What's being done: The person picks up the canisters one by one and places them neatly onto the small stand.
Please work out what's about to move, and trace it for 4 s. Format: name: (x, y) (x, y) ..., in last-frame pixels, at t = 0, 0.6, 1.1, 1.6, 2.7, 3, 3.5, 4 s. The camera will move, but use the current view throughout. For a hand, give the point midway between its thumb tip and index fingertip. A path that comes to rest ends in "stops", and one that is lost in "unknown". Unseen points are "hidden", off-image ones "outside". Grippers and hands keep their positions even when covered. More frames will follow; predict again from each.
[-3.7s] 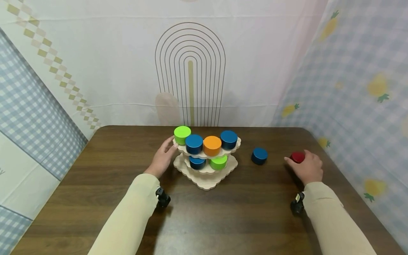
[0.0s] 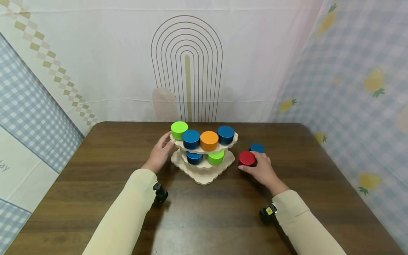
red round canister: (247, 159) (236, 161) (231, 161) (227, 160) stops
right hand: (246, 159) (236, 161) (230, 161) (225, 160) (238, 155) (245, 150) (253, 145) (256, 147)

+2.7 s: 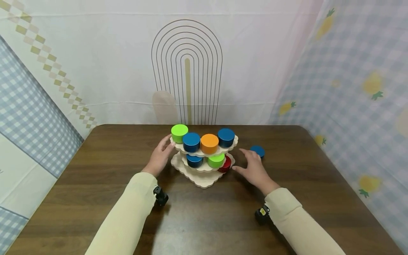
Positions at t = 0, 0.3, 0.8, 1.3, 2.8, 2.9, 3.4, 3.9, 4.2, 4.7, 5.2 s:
blue round canister: (258, 152) (258, 152) (258, 152) (258, 152) (251, 158) (250, 159) (239, 171) (230, 176) (225, 178) (216, 181) (212, 181)
right hand: (238, 158) (246, 152) (253, 147) (256, 150) (252, 156) (250, 158) (239, 169) (230, 175) (225, 177) (216, 180) (213, 179)

